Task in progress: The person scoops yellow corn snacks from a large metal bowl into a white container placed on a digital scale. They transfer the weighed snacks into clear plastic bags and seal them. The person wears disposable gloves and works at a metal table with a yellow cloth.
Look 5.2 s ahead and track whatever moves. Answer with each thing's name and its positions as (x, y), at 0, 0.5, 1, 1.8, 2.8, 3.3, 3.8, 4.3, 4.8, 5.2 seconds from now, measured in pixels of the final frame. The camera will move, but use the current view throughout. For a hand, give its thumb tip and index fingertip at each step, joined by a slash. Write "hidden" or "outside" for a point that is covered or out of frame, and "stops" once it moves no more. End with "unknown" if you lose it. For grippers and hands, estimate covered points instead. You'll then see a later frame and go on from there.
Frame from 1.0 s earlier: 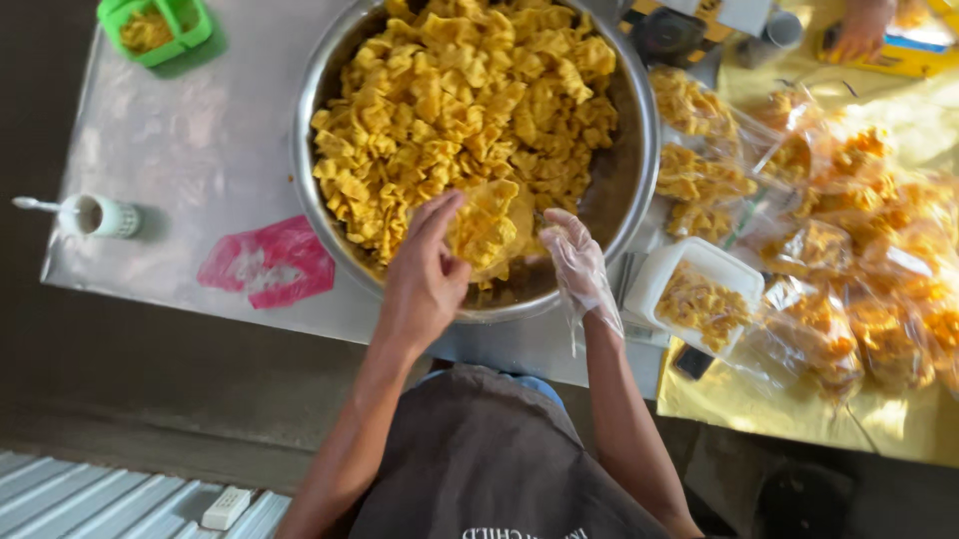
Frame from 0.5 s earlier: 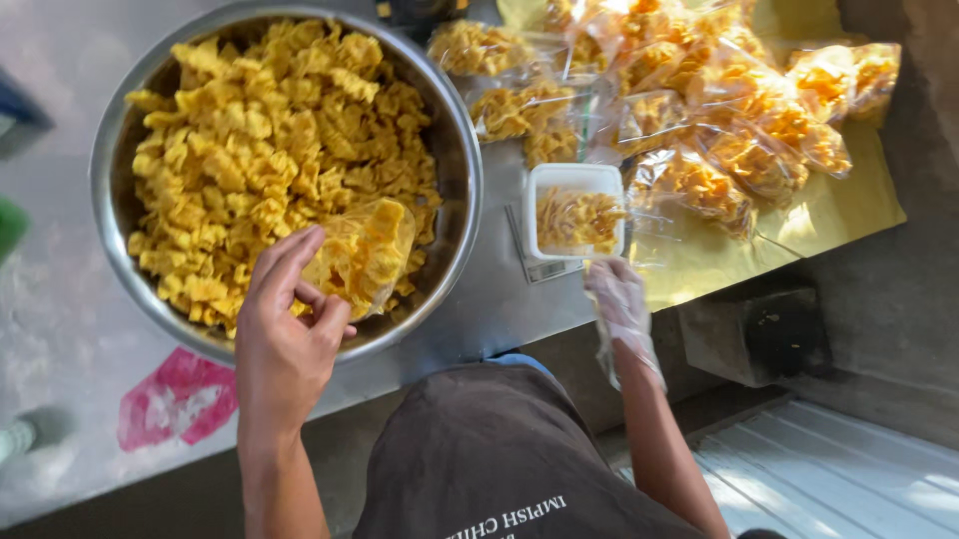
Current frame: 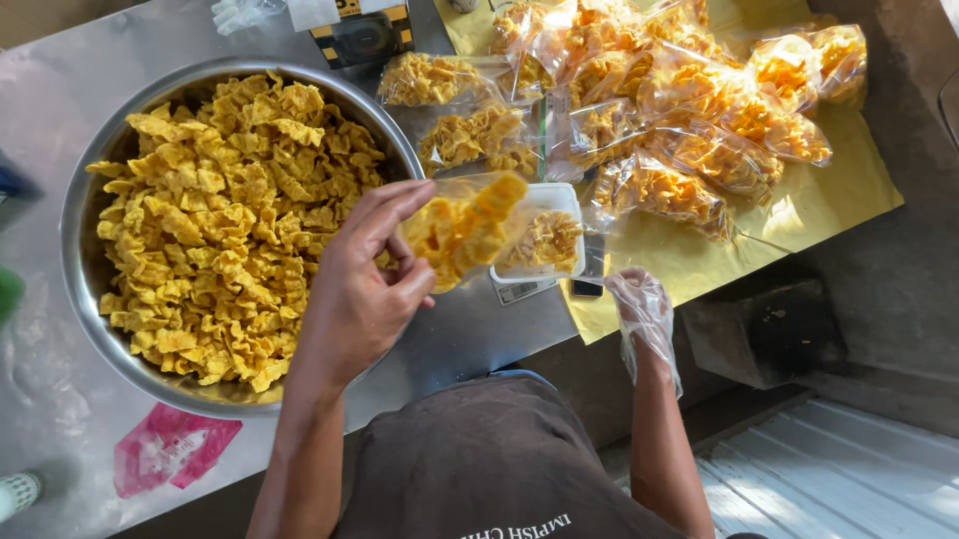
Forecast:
clear plastic bag of yellow snacks: (457, 229) (587, 197) (625, 223) (575, 234) stops
clear plastic bag of yellow snacks: (545, 243) (632, 206) (773, 147) (581, 0) (512, 14) (504, 33) stops
long yellow corn snack piece: hidden hidden hidden hidden hidden hidden (653, 245) (653, 245) (654, 246) (664, 229)
left hand: (424, 262)/(434, 184) (580, 220)/(605, 139) (609, 232)/(650, 186) (623, 266)/(625, 230) (532, 289)/(529, 275) (520, 280)/(515, 266) (525, 304)/(520, 288) (522, 315)/(515, 298) (510, 322)/(500, 306) (510, 325)/(500, 309)
right hand: (607, 278)/(619, 276) (631, 205)/(631, 203) (829, 145)/(851, 141) outside outside (538, 29)/(538, 31) (732, 142)/(735, 131) (753, 236)/(758, 230) (651, 260)/(655, 241) (689, 246)/(693, 238)

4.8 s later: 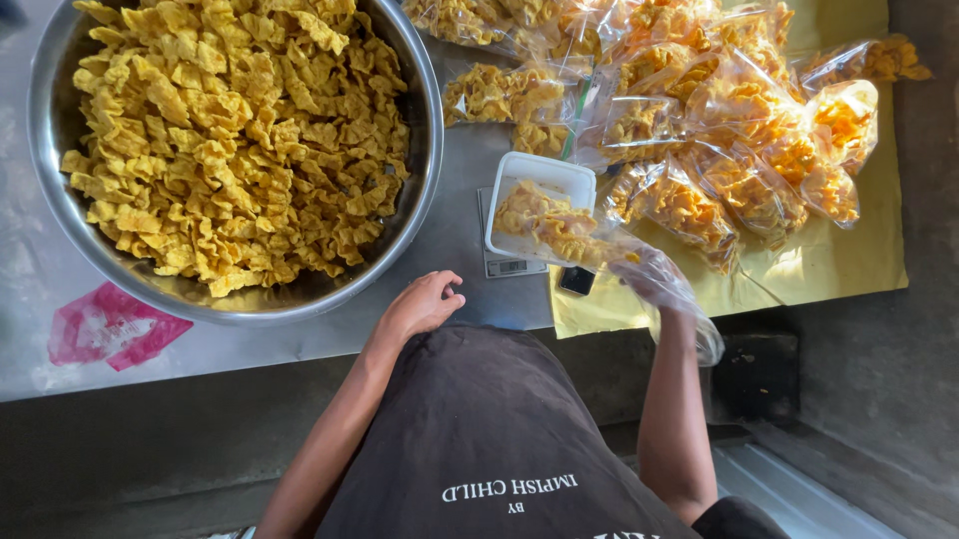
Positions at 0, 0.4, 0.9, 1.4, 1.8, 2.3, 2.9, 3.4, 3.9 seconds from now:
pink plastic bag: (115, 328) (115, 328) (115, 328) (115, 328) (115, 328) (106, 328) outside (42, 349) (157, 398)
long yellow corn snack piece: (620, 253) (631, 238) (663, 206) (420, 161) hidden hidden hidden hidden hidden
left hand: (462, 298)/(456, 281) (461, 301)/(456, 284) (438, 305)/(434, 290) (324, 349)/(321, 339) (222, 342)/(229, 344) (134, 336)/(110, 342) outside (71, 324)/(94, 323) (165, 393)/(167, 385)
right hand: (616, 267)/(624, 249) (652, 260)/(659, 253) (729, 221)/(734, 202) (464, 170)/(474, 148) (296, 284)/(302, 275) (286, 301)/(304, 298) (290, 302)/(313, 295) (282, 303)/(303, 299) (296, 299)/(315, 299)

